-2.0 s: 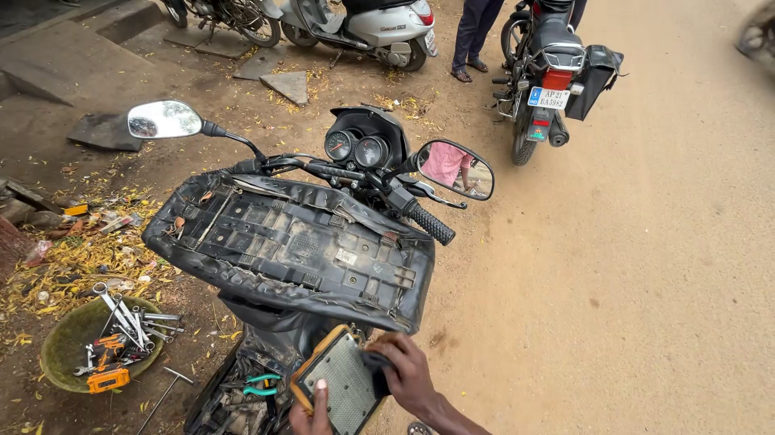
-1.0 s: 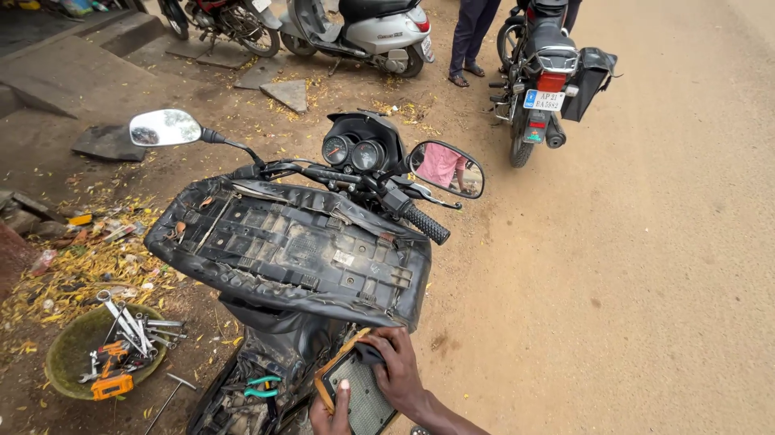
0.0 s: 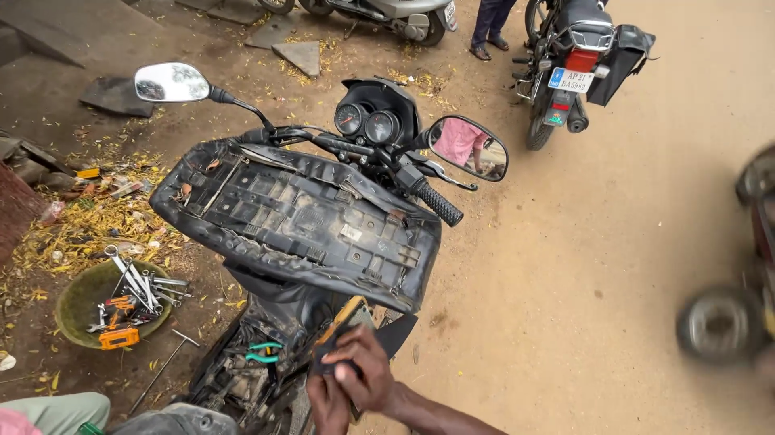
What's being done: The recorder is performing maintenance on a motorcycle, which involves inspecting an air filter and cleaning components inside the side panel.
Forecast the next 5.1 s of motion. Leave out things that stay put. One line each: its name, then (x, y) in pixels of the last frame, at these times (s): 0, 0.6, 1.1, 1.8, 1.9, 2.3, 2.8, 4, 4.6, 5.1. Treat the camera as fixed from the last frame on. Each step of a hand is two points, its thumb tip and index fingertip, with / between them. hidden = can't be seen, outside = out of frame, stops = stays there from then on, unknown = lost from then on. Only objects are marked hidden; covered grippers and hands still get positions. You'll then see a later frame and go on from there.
orange-rimmed air filter: (345, 338) (359, 362) (351, 362) (349, 331) (347, 329) (336, 330) (351, 314) (312, 340) (329, 343) (324, 351)
black cloth: (339, 354) (389, 301) (394, 306) (331, 333) (330, 329) (324, 329) (335, 329) (332, 294) (375, 303) (369, 309)
left hand: (328, 361)/(339, 346) (332, 359)/(336, 350) (320, 356)/(330, 348) (316, 352)/(335, 344) (314, 351)/(335, 346) (299, 348)/(328, 339) (298, 363)/(341, 307) (284, 345)/(296, 364) (289, 358)/(292, 352) (280, 357)/(301, 350)
right hand: (339, 366)/(331, 358) (381, 293)/(379, 290) (386, 299)/(388, 295) (328, 343)/(329, 335) (330, 339)/(329, 326) (323, 341)/(319, 328) (328, 347)/(320, 338) (317, 295)/(322, 278) (370, 265)/(374, 260) (360, 274)/(351, 264)

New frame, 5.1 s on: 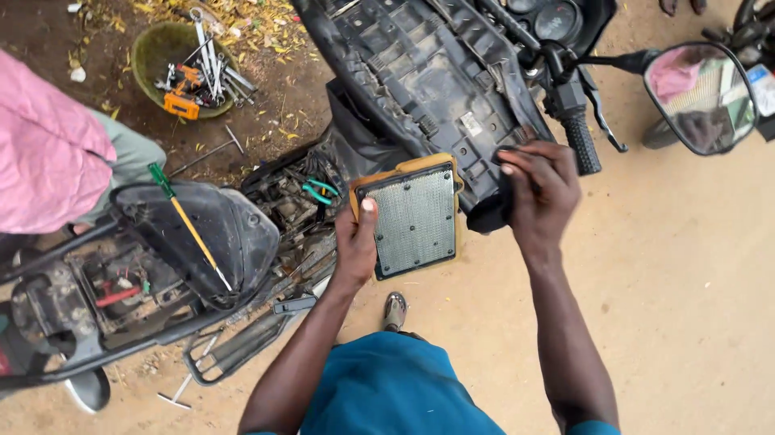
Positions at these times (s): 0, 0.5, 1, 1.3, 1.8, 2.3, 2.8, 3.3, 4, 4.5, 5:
orange-rimmed air filter: (409, 219) (408, 221) (421, 205) (411, 216) (406, 218) (403, 217) (395, 213) (392, 223) (378, 217) (362, 203) (359, 198)
black cloth: (494, 205) (484, 211) (480, 208) (484, 216) (477, 202) (486, 197) (475, 243) (456, 228) (451, 243) (428, 246) (419, 232)
left hand: (370, 202)/(384, 206) (368, 199)/(380, 211) (384, 207)/(399, 198) (376, 210)/(387, 195) (363, 207)/(366, 229) (356, 208)/(366, 225) (344, 197)/(359, 217) (355, 215)/(358, 238) (345, 209)/(348, 232) (310, 190)/(317, 222) (317, 182)/(336, 203)
right hand: (505, 166)/(507, 150) (484, 180)/(486, 166) (405, 204)/(407, 193) (495, 174)/(490, 159) (459, 203)/(452, 188) (464, 196)/(466, 179) (471, 218)/(469, 205) (444, 198)/(457, 179) (446, 197)/(457, 183) (425, 228)/(435, 217) (408, 229)/(416, 222)

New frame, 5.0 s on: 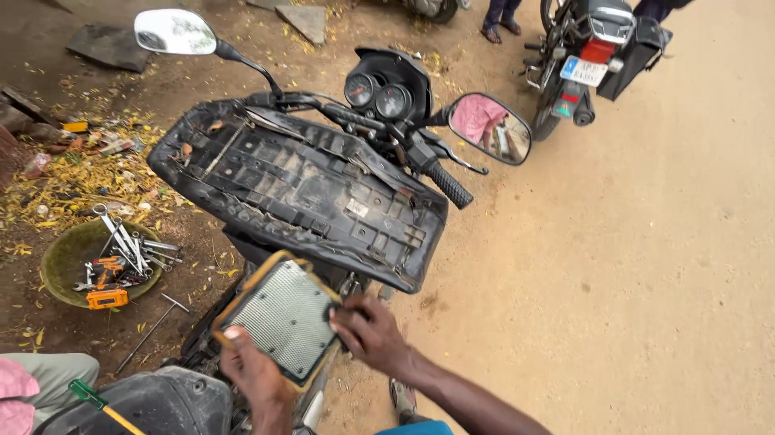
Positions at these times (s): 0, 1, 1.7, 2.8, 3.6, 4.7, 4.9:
orange-rimmed air filter: (283, 320) (279, 295) (268, 305) (331, 418) outside outside outside
black cloth: (345, 327) (327, 384) (351, 374) (345, 394) (412, 324) (273, 364) (262, 376)
left hand: (234, 327)/(264, 335) (211, 333)/(238, 293) (216, 345)/(228, 316) (341, 411)/(325, 406) outside outside outside
right hand: (334, 329)/(338, 320) (332, 358)/(320, 353) (347, 360)/(346, 348) (342, 396)/(338, 383) (424, 319)/(419, 320) (280, 360)/(286, 360) (267, 366)/(267, 365)

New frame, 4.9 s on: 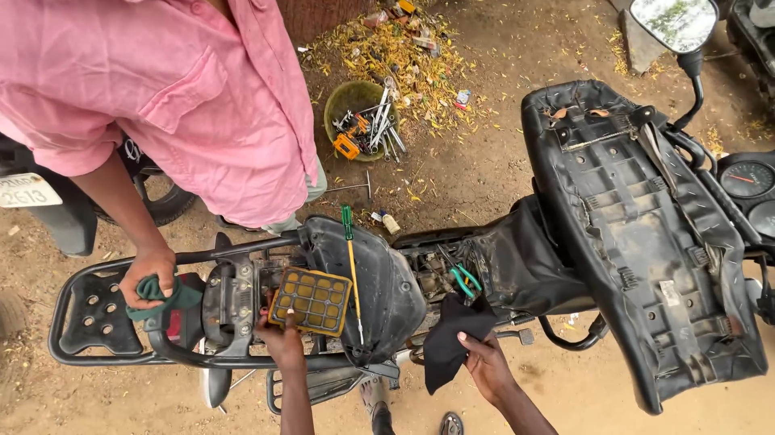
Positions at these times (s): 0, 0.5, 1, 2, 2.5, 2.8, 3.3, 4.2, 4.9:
black cloth: (454, 337) (451, 222) (454, 315) (573, 339) (547, 347) (522, 359) (494, 316) (485, 236) (454, 280)
left hand: (291, 314)/(270, 313) (381, 311)/(377, 296) (451, 355)/(473, 334) (510, 343)/(514, 324) (509, 372)/(500, 358) (490, 387)/(486, 373) (494, 307)/(500, 296) unknown
right hand: (465, 335)/(464, 334) (445, 260)/(447, 258) (476, 319)/(473, 295) (636, 381)/(616, 359) (583, 380)/(577, 359) (519, 415)/(507, 409) (555, 273)/(523, 259) (536, 254)/(499, 247) (708, 63)/(651, 72)

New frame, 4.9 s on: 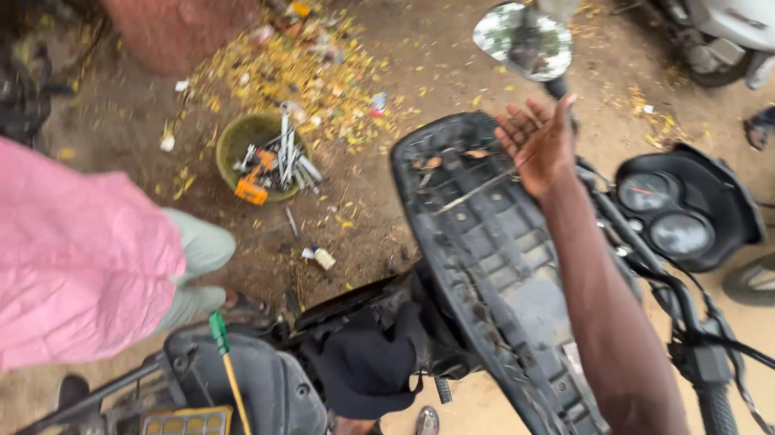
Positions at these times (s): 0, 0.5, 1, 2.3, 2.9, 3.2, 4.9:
black cloth: (367, 364) (403, 374) (402, 382) (404, 376) outside outside outside
left hand: (363, 422)/(375, 391) (416, 426)/(405, 392) (427, 416)/(410, 381) (412, 379)/(418, 363) outside outside outside
right hand: (577, 96)/(527, 100) (488, 63)/(477, 75) (489, 106)/(484, 101) (443, 339)/(399, 311) outside outside unknown

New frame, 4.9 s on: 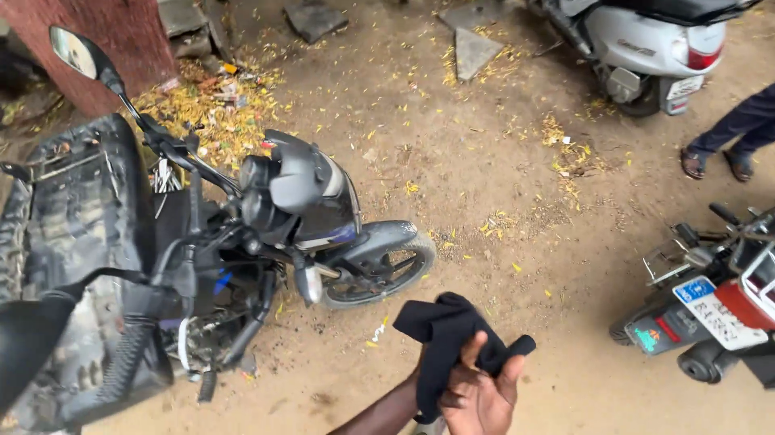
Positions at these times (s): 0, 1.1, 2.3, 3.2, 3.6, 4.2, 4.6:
black cloth: (454, 342) (460, 306) (503, 301) (453, 316) (469, 274) (478, 224) (578, 181)
left hand: (428, 340)/(446, 335) (458, 313)/(458, 299) (495, 324)/(486, 307) (427, 319)/(459, 313) (470, 257)/(500, 242) (485, 228)/(493, 221) (565, 159)/(580, 155)

